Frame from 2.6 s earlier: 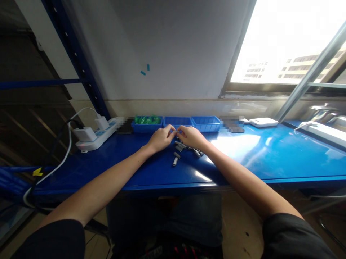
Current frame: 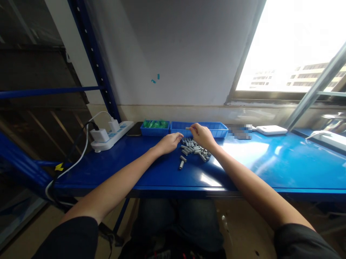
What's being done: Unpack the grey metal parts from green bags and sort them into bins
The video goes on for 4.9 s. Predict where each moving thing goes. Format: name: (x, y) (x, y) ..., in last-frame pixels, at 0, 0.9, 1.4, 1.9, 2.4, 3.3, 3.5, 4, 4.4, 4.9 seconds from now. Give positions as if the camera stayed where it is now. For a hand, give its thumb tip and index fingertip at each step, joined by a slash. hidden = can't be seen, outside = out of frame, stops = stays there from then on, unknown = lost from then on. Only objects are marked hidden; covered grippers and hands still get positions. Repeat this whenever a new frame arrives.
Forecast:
grey metal part: hidden (175, 140) (177, 141) (182, 140) (180, 141) (182, 139) (182, 138) (179, 138) stops
left hand: (181, 137)/(184, 138) (177, 143)/(174, 143) (177, 141)/(175, 142) (181, 143)/(180, 141) (178, 142)/(178, 141) (181, 140)/(182, 141) (181, 139)/(182, 142) (177, 142)/(179, 142) (178, 143)/(179, 142) (176, 140)/(176, 144)
right hand: (191, 129)/(190, 130) (191, 130)/(190, 130) (183, 139)/(182, 138) (185, 140)/(183, 140) (185, 140)/(183, 140) (183, 137)/(186, 143) (183, 139)/(183, 139) (180, 137)/(182, 143) (180, 138)/(183, 143) (179, 141)/(180, 142)

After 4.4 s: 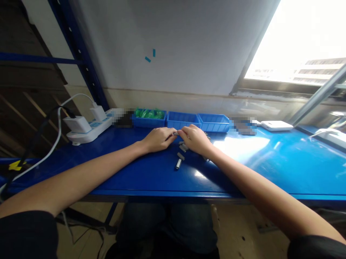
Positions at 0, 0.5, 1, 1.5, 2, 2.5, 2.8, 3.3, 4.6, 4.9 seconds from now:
right hand: (179, 131)/(181, 137) (178, 135)/(178, 136) (178, 135)/(179, 133) (179, 132)/(180, 138) (178, 133)/(179, 138) (178, 136)/(176, 131) (179, 132)/(178, 135) (178, 136)/(177, 131) (179, 135)/(177, 135) (178, 135)/(178, 138)

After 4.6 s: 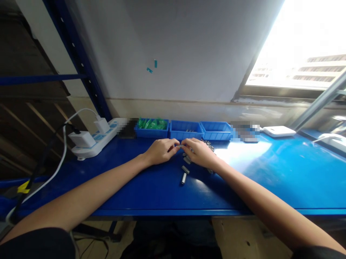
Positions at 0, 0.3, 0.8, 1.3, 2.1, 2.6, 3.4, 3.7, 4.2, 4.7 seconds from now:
grey metal part: hidden hidden hidden hidden (184, 152) (183, 145) (181, 144) stops
right hand: (182, 147)/(181, 147) (182, 147)/(181, 149) (182, 151)/(181, 147) (182, 144)/(183, 148) (195, 133)/(198, 124) (183, 148)/(183, 143) (182, 147)/(183, 147) (182, 148)/(182, 145) (184, 143)/(184, 147) (182, 146)/(182, 145)

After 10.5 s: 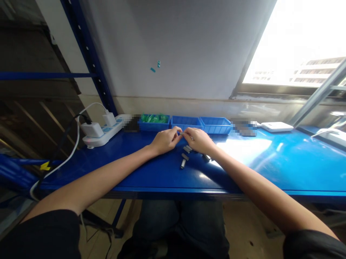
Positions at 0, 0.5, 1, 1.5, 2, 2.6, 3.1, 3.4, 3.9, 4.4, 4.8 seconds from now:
grey metal part: hidden (181, 144) (181, 137) (181, 136) stops
left hand: (182, 137)/(181, 132) (180, 143)/(183, 142) (180, 134)/(179, 130) (182, 139)/(181, 134) (180, 134)/(178, 140) (180, 135)/(179, 135) stops
right hand: (184, 132)/(184, 136) (189, 131)/(189, 126) (182, 141)/(180, 137) (182, 135)/(183, 138) (182, 138)/(182, 134) (181, 137)/(182, 134) (183, 133)/(183, 136) stops

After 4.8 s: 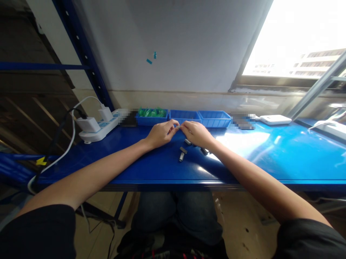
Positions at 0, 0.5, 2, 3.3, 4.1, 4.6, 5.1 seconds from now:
grey metal part: (183, 150) (183, 150) (183, 150) (177, 131) (179, 128) (180, 128) (177, 131)
left hand: (178, 129)/(178, 127) (178, 130)/(179, 125) (177, 127)/(177, 129) (177, 132)/(177, 134) (178, 133)/(179, 128) (179, 131)/(177, 129) (178, 134)/(176, 134)

